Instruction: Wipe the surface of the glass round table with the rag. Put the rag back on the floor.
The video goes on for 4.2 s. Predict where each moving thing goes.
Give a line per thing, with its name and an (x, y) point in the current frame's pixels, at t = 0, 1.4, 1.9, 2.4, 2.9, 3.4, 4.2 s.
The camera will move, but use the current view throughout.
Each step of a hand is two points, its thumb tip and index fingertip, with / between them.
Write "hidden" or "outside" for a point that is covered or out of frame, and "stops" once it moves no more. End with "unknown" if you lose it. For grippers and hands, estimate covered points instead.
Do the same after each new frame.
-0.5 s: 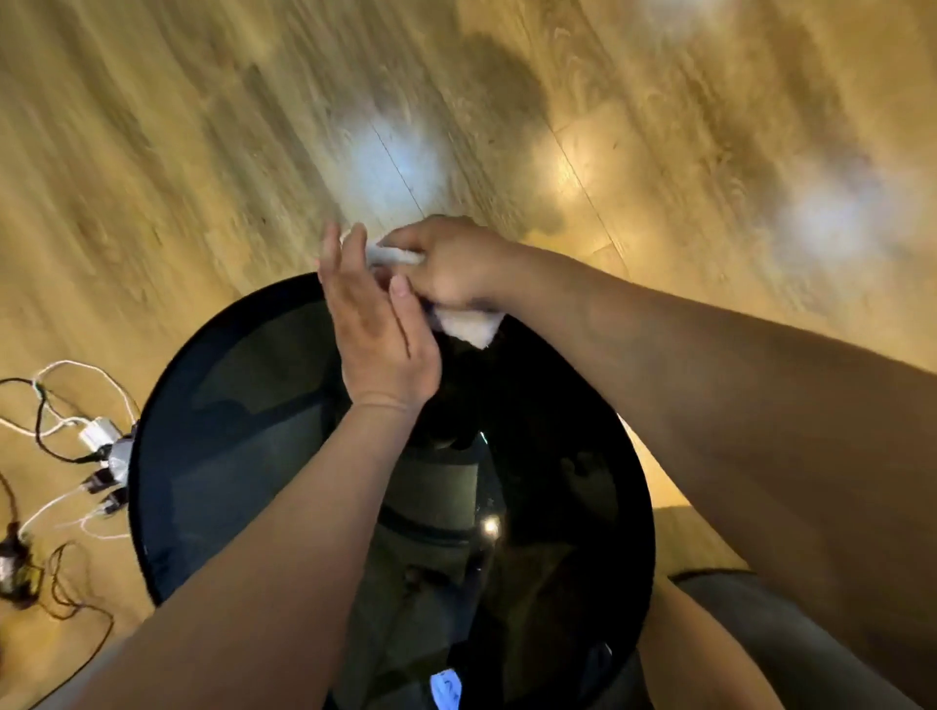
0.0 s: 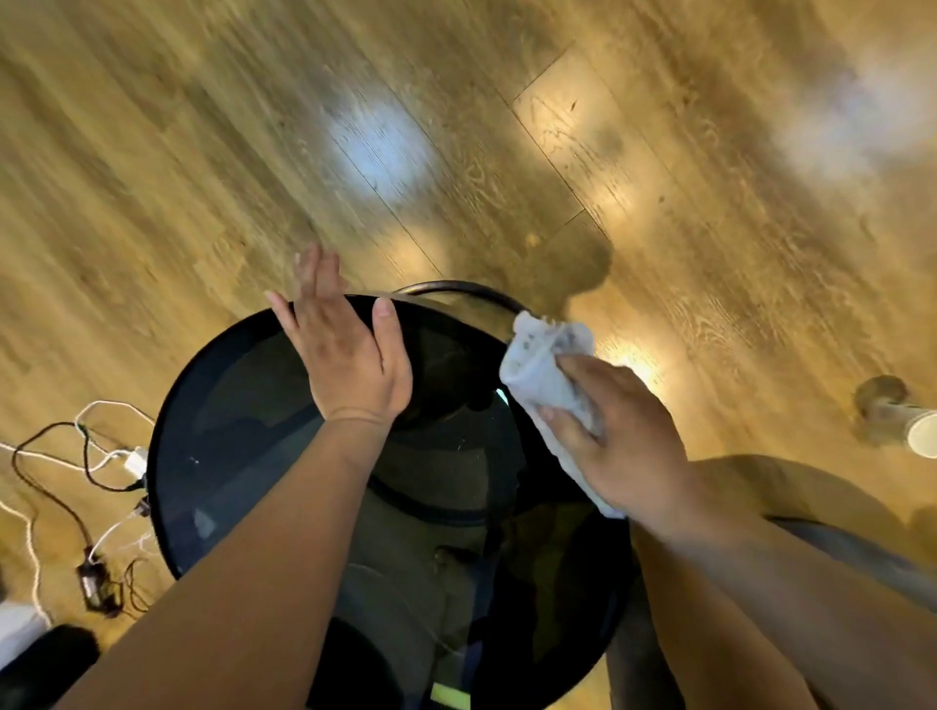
light grey rag: (553, 398) (528, 340) (380, 274) (613, 499) outside outside outside
left hand: (374, 292)/(325, 248) (460, 426)/(388, 310) (459, 421)/(388, 313) (456, 422)/(395, 313) (346, 529)/(320, 510) outside/(222, 703) outside
right hand: (540, 399)/(550, 359) (525, 348)/(527, 298) (374, 269)/(361, 228) (609, 488)/(622, 442) outside outside/(177, 699) outside

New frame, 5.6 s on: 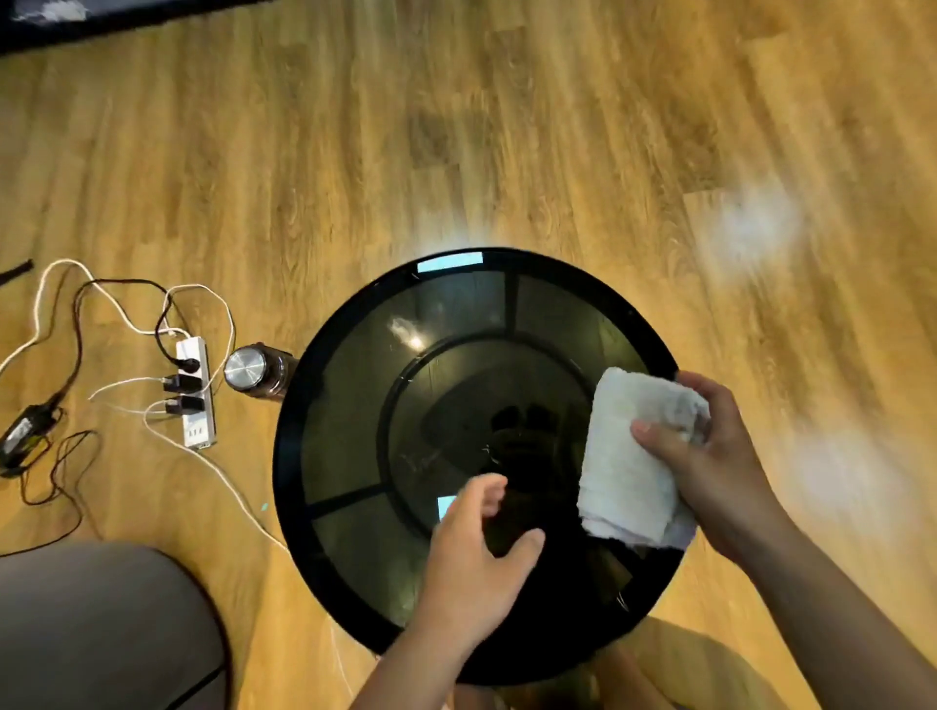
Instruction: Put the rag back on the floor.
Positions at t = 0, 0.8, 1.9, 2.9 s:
light grey rag: (640, 457) (635, 356) (511, 453) (744, 536)
left hand: (543, 535)/(512, 477) (434, 491)/(395, 426) (526, 501)/(516, 466) (767, 542)/(746, 525)
right hand: (621, 426)/(665, 375) (635, 353)/(674, 283) (534, 450)/(545, 397) (758, 534)/(777, 531)

